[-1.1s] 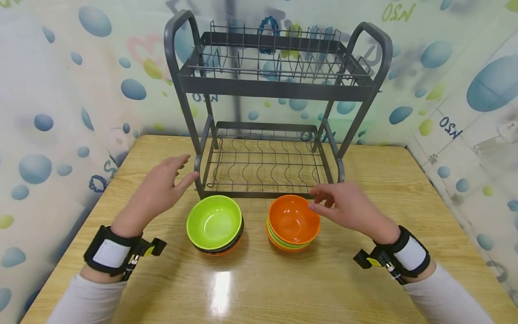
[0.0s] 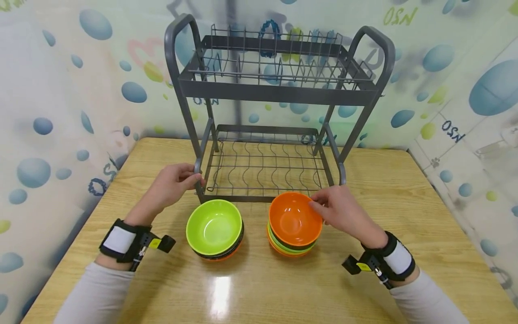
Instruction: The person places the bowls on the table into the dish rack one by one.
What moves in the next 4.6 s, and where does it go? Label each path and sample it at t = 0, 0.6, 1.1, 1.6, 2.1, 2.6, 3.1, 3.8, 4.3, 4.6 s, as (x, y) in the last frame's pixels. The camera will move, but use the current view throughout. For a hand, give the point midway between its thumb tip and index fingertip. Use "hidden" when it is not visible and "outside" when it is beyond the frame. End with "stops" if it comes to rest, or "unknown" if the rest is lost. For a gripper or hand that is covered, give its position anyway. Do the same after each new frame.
orange plastic bowl: (295, 219) (285, 205) (267, 199) (261, 191) (242, 154) (238, 131) (239, 111) (212, 131) (226, 134) (234, 136)
left hand: (197, 175) (194, 166) (248, 190) (243, 180) (222, 142) (223, 120) (225, 112) (225, 121) (224, 122) (218, 132)
right hand: (303, 205) (296, 192) (280, 184) (288, 181) (333, 168) (336, 173) stops

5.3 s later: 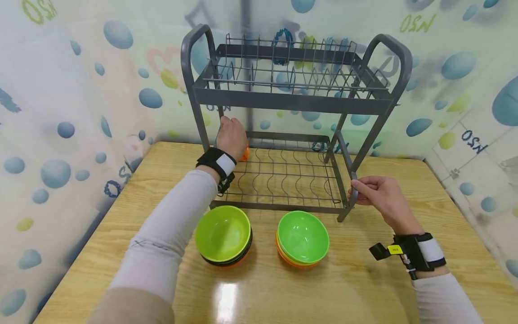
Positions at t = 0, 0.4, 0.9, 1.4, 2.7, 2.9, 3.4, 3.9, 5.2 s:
orange plastic bowl: (244, 153) (240, 155) (233, 148) stops
green plastic bowl: (303, 237) (303, 237) (303, 237) (303, 237) (303, 237) (302, 237) (303, 236) (305, 228) (277, 206)
left hand: (232, 134) (236, 136) (208, 162) (208, 173) (209, 177) (209, 177) (209, 177) (209, 177) (259, 199)
right hand: (348, 184) (348, 184) (348, 183) (347, 184) (312, 223) (310, 223) (309, 218) (313, 209) (293, 190)

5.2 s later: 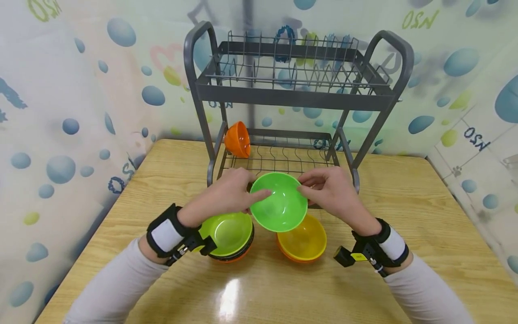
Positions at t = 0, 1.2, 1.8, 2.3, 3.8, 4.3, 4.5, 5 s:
green plastic bowl: (278, 202) (270, 134) (267, 121) (270, 127) (269, 144) (269, 148) (268, 147) (263, 141)
left hand: (261, 195) (249, 116) (255, 94) (259, 120) (260, 135) (260, 136) (261, 133) (249, 142)
right hand: (294, 186) (353, 173) (351, 178) stops

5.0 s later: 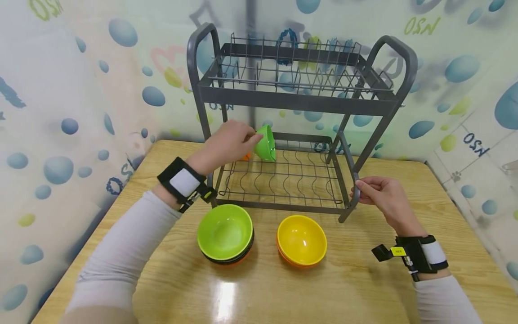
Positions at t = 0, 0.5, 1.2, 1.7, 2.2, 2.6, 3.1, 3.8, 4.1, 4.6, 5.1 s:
yellow plastic bowl: (302, 240) (302, 240) (302, 240) (302, 240) (302, 240) (302, 240) (303, 241) (306, 240) (307, 239) (303, 226) (297, 214)
left hand: (251, 145) (215, 159) (210, 169) stops
right hand: (351, 183) (351, 183) (351, 185) (349, 198) (317, 225) (308, 232) (307, 227) (308, 221) (309, 220) (309, 209) (308, 202)

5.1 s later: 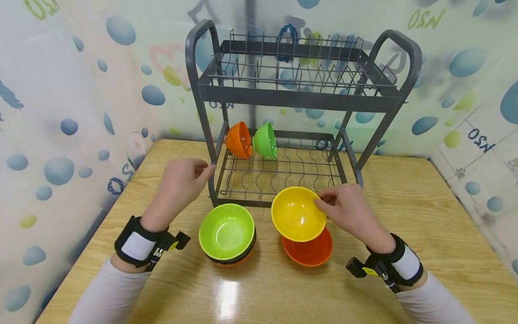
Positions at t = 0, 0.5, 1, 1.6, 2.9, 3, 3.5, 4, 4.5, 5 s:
yellow plastic bowl: (299, 213) (290, 204) (290, 204) (281, 183) (297, 129) (296, 129) (297, 130) (306, 130) (305, 129) (302, 141)
left hand: (211, 170) (263, 192) (271, 198) (263, 172) (282, 121) (280, 122) (280, 125) (289, 128) (292, 136) (290, 144)
right hand: (310, 201) (305, 191) (305, 191) (336, 182) (355, 182) stops

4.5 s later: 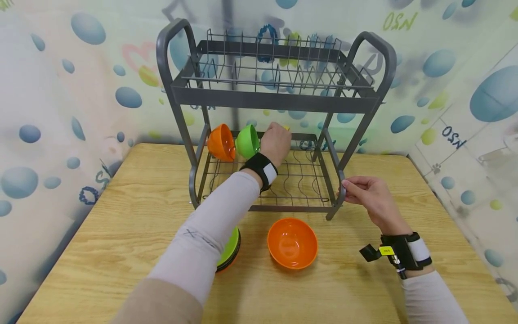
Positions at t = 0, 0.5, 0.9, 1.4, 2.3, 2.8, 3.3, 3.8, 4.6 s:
yellow plastic bowl: (287, 130) (284, 142) (282, 153) (275, 146) stops
left hand: (275, 137) (273, 146) (278, 141) (253, 155) (186, 173) (192, 179) stops
right hand: (338, 182) (338, 182) (338, 182) (338, 182) (337, 184) (339, 185) (333, 218) (309, 233) (301, 236)

